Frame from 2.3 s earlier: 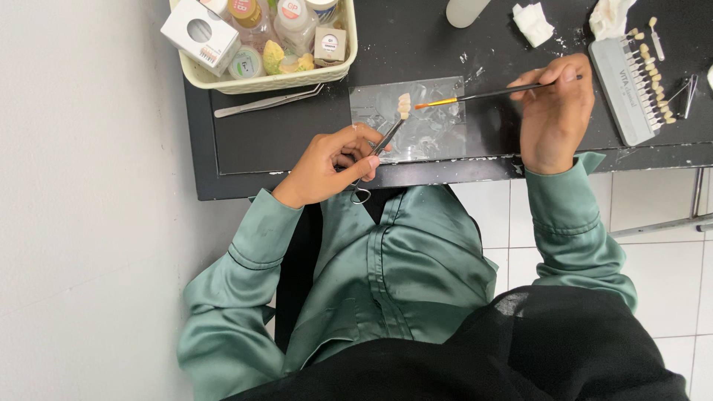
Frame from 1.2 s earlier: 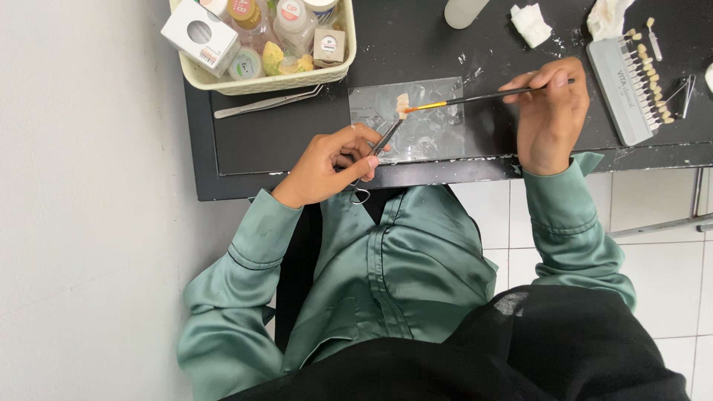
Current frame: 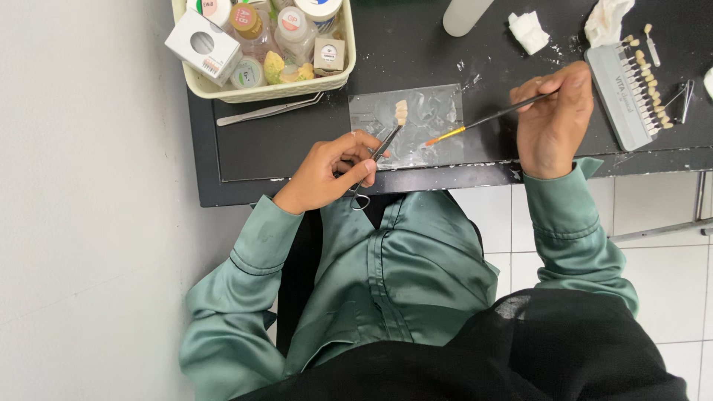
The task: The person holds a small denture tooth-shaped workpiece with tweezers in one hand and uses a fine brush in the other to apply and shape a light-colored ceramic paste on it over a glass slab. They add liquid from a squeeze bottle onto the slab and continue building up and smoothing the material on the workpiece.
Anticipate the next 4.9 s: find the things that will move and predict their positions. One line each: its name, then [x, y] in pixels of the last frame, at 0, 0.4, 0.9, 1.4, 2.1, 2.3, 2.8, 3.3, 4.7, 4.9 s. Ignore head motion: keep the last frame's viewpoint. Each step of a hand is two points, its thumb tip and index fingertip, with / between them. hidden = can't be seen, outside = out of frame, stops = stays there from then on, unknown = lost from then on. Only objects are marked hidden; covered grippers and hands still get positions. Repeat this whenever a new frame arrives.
fine black brush with orange tip: [498, 114] [491, 105] [486, 106] [486, 103] [491, 102] stops
right hand: [583, 80]/[551, 98] [566, 91]/[544, 98] [555, 92]/[538, 95] [558, 89]/[537, 97] [561, 86]/[541, 95] [563, 86]/[544, 94] [571, 81]/[552, 90] stops

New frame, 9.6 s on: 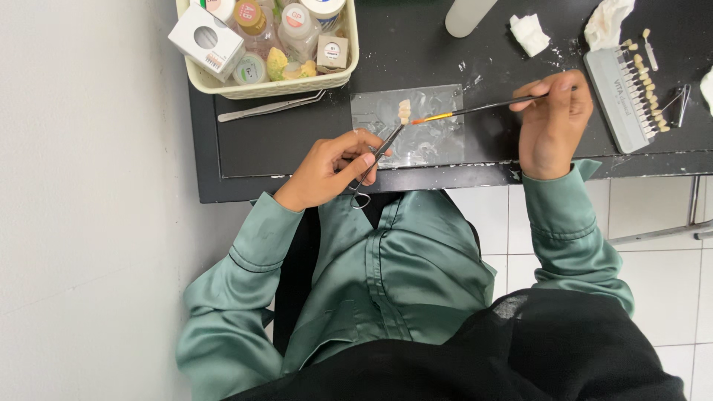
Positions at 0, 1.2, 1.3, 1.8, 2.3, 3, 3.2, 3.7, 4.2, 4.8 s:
fine black brush with orange tip: [495, 105] [489, 103] [492, 100] [494, 101] [492, 97] [488, 97] [475, 95] [467, 98] stops
small ceramic denture teeth workpiece: [404, 111] [404, 113] [404, 112] [404, 112] [404, 113] [400, 114] [398, 115] [389, 118] [384, 119] [382, 117]
left hand: [370, 157]/[380, 153] [370, 157]/[380, 155] [370, 157]/[380, 155] [370, 158]/[380, 154] [370, 158]/[380, 154] [368, 160]/[377, 156] [369, 160]/[378, 157] [361, 162]/[371, 156] stops
right hand: [566, 82]/[544, 93] [560, 84]/[542, 93] [564, 82]/[545, 92] [567, 85]/[547, 94] [563, 81]/[546, 90] [554, 76]/[534, 88] [544, 77]/[524, 89] [537, 83]/[515, 93] [540, 80]/[518, 92] [540, 80]/[522, 93]

